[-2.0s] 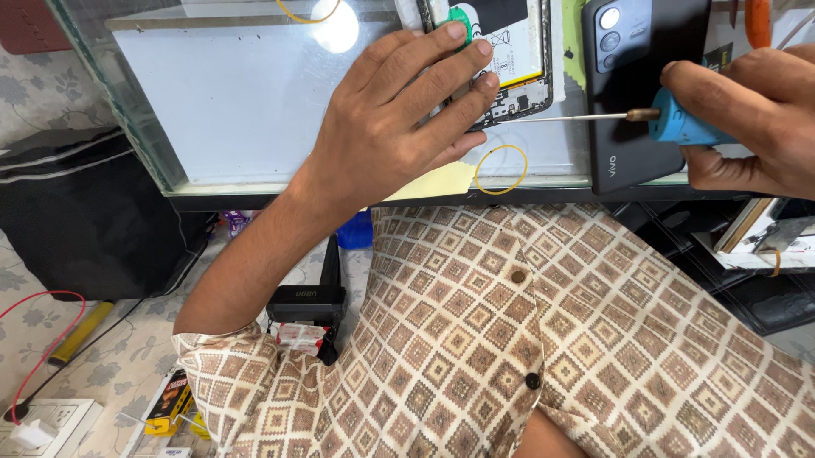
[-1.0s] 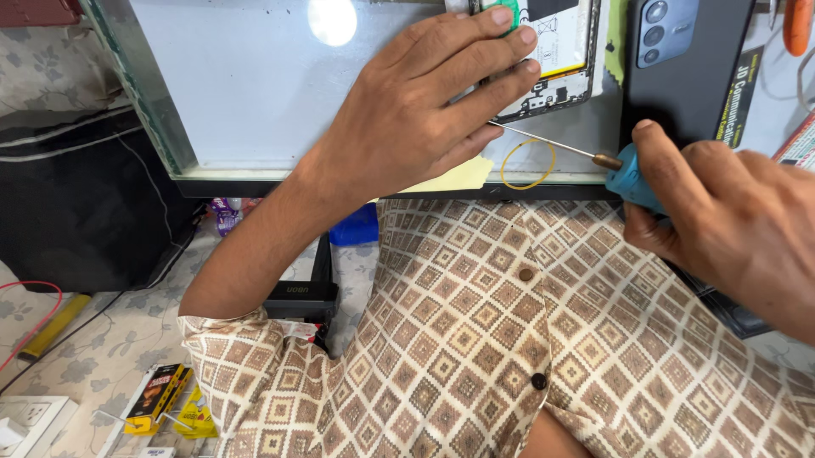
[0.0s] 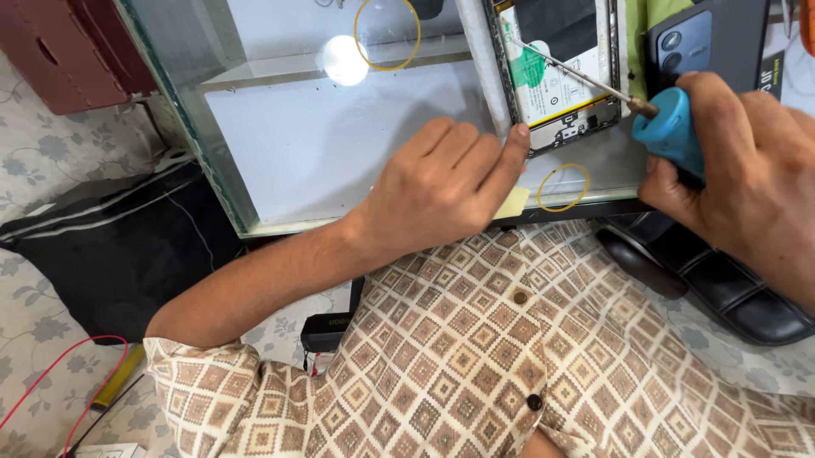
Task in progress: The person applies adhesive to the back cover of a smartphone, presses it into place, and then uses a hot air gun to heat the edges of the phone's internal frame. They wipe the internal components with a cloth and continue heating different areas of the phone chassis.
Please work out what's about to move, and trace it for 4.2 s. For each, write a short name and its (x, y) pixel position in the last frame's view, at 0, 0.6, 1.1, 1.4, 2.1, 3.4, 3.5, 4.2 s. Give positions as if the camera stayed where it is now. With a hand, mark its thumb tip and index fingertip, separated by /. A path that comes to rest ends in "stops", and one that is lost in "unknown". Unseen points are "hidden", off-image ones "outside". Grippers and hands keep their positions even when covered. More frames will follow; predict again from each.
blue rotary tool with metal rod: (675, 131) (673, 133) (670, 135) (670, 140) (669, 164) (669, 161) stops
left hand: (510, 147)/(517, 128) (524, 146)/(503, 137) (522, 149)/(504, 131) (524, 152)/(504, 131) (532, 162)/(510, 136) (522, 158)/(505, 132) stops
right hand: (655, 152)/(682, 91) (661, 151)/(689, 98) (663, 157)/(688, 98) (659, 155)/(687, 101) (653, 194)/(692, 122) (655, 186)/(686, 122) (659, 188)/(684, 123) (662, 176)/(680, 113)

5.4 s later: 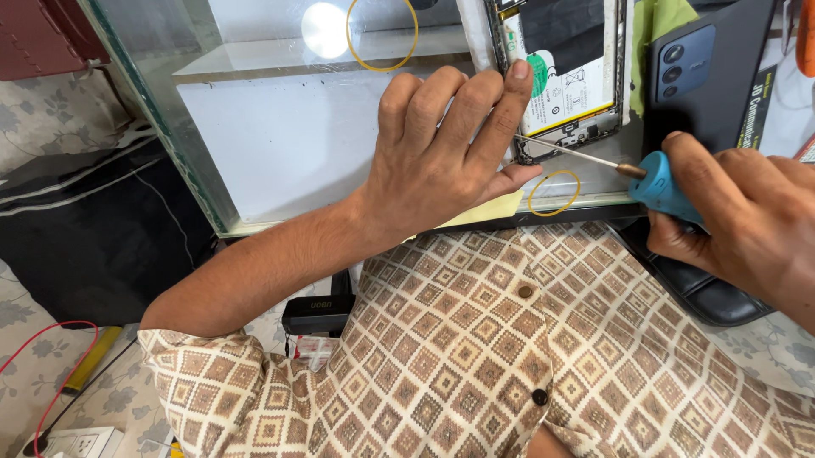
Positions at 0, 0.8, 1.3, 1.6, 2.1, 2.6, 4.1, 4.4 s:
blue rotary tool with metal rod: (665, 187) (680, 181) (678, 183) (675, 187) (676, 193) (675, 198) (684, 222) (662, 279)
left hand: (521, 169)/(514, 69) (522, 169)/(514, 70) (522, 167)/(511, 71) (523, 169)/(510, 70) (528, 171)/(509, 72) (521, 171)/(505, 74) (547, 198)/(553, 124) (517, 221)/(522, 211)
right hand: (653, 206)/(675, 152) (671, 200)/(689, 139) (675, 202)/(688, 142) (657, 207)/(685, 151) (660, 215)/(686, 152) (654, 218)/(679, 160) (675, 235)/(677, 170) (654, 304)/(625, 226)

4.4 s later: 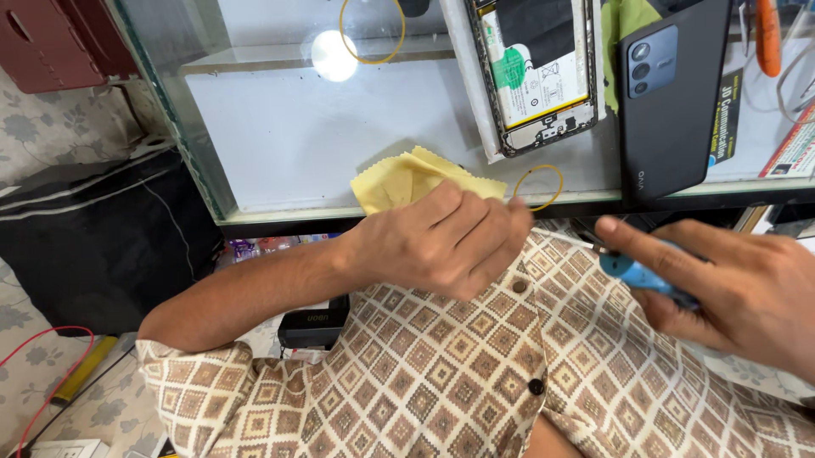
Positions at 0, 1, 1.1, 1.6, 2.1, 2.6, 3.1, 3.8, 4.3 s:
blue rotary tool with metal rod: (643, 271) (703, 241) (683, 233) (654, 217) (650, 212) (622, 190) (702, 64) (628, 179) (623, 179)
open smartphone chassis: (535, 38) (535, 38) (535, 38) (535, 38) (535, 38) (535, 38) (508, 25) (470, 53) (458, 64)
yellow rubber band: (372, 28) (372, 28) (367, 30) (343, 38) (321, 45) (249, 82) stops
white foam sheet with yellow print: (466, 57) (466, 57) (466, 57) (466, 57) (466, 57) (466, 57) (482, 2) (494, 41) outside
left hand: (504, 210)/(509, 200) (345, 54)/(344, 20) (393, 40)/(406, 19) (406, 14)/outside (421, 89)/(442, 44) (418, 93)/(385, 93) (511, 163)/(526, 130) (455, 157)/(443, 90) (457, 145)/(429, 99)
right hand: (637, 296)/(607, 222) (714, 262)/(700, 194) (692, 250)/(676, 182) (671, 224)/(645, 164) (675, 216)/(639, 161) (624, 203)/(620, 131) (675, 89)/(714, 17) (628, 164)/(603, 88) (612, 169)/(591, 92)

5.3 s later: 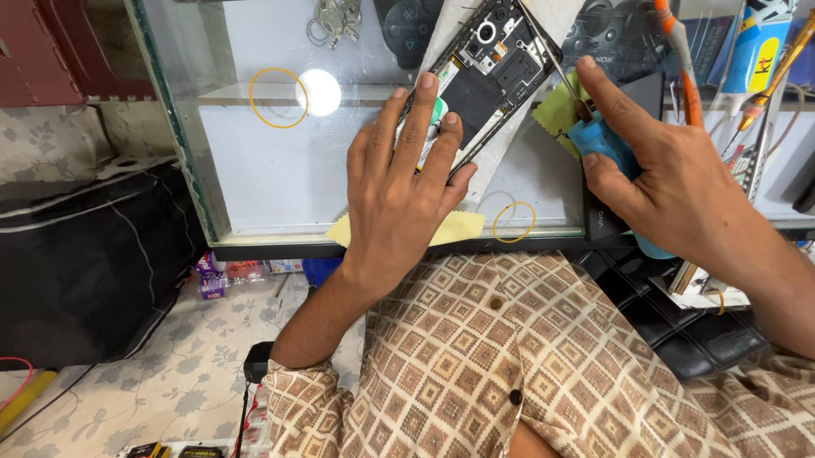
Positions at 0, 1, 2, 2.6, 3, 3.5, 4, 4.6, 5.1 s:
blue rotary tool with metal rod: (609, 159) (670, 166) (630, 225) (628, 181) (611, 163) (571, 139) (509, 103) (633, 244) (776, 250)
open smartphone chassis: (476, 93) (470, 107) (428, 85) (429, 79) (426, 78) (427, 77) (417, 82) (431, 77) (445, 97)
left hand: (466, 165)/(449, 121) (449, 176)/(448, 128) (429, 129)/(446, 93) (428, 128)/(445, 89) (429, 125)/(446, 88) (426, 127)/(441, 91) (421, 131)/(435, 97) (416, 131)/(437, 88) (435, 150)/(447, 100)
right hand: (594, 167)/(589, 59) (663, 165)/(646, 66) (613, 222)/(594, 174) (604, 196)/(600, 126) (584, 184)/(584, 104) (538, 160)/(543, 77) (489, 131)/(494, 51) (626, 249)/(600, 172) (814, 216)/(791, 222)

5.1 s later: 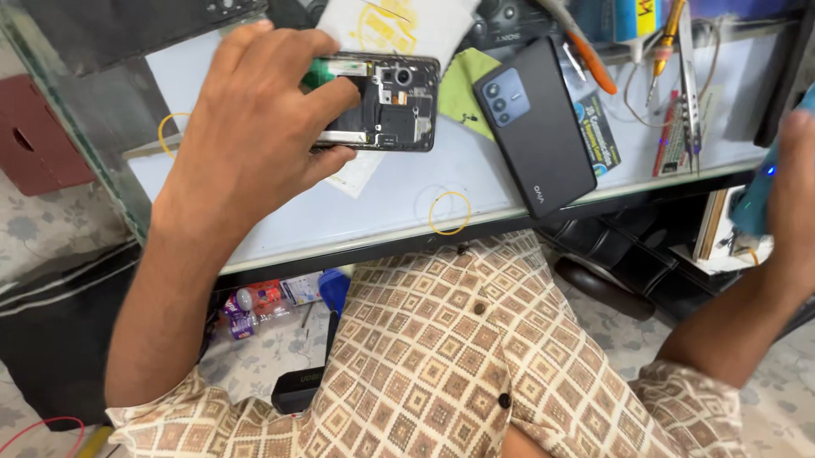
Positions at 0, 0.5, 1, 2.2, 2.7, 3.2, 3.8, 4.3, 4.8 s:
open smartphone chassis: (344, 102) (387, 97) (383, 81) (389, 65) (383, 64) (380, 70) stops
left hand: (348, 154)/(339, 104) (416, 149)/(378, 101) (406, 139)/(364, 105) (426, 49)/(317, 30) (400, 138)/(409, 81) (359, 150)/(354, 144) (412, 179)/(420, 156) (417, 173)/(422, 152) (428, 181)/(430, 145)
right hand: (796, 140)/(777, 151) (765, 109)/(770, 112) (745, 108)/(769, 100) (438, 196)/(439, 156) (432, 219)/(423, 179) (446, 206)/(445, 175) (444, 181)/(442, 148) (445, 185)/(443, 153) (482, 188)/(487, 153)

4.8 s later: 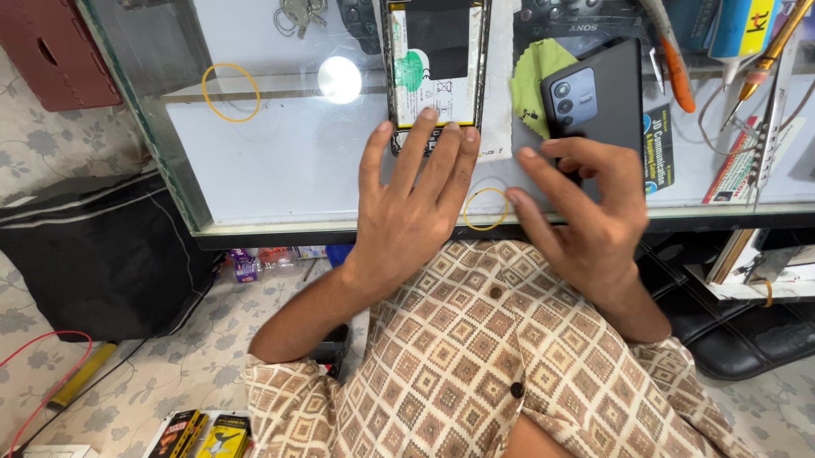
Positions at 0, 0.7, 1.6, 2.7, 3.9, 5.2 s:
green cloth: (535, 79) (535, 79) (535, 79) (571, 107) hidden outside
left hand: (458, 171)/(467, 134) (444, 188)/(444, 170) (470, 196)/(469, 190) (521, 156)/(530, 130) (481, 174)/(476, 112) (459, 144)/(466, 107)
right hand: (514, 188)/(528, 153) (691, 157)/(724, 129) (727, 183)/(769, 155) (561, 194)/(659, 125) outside outside

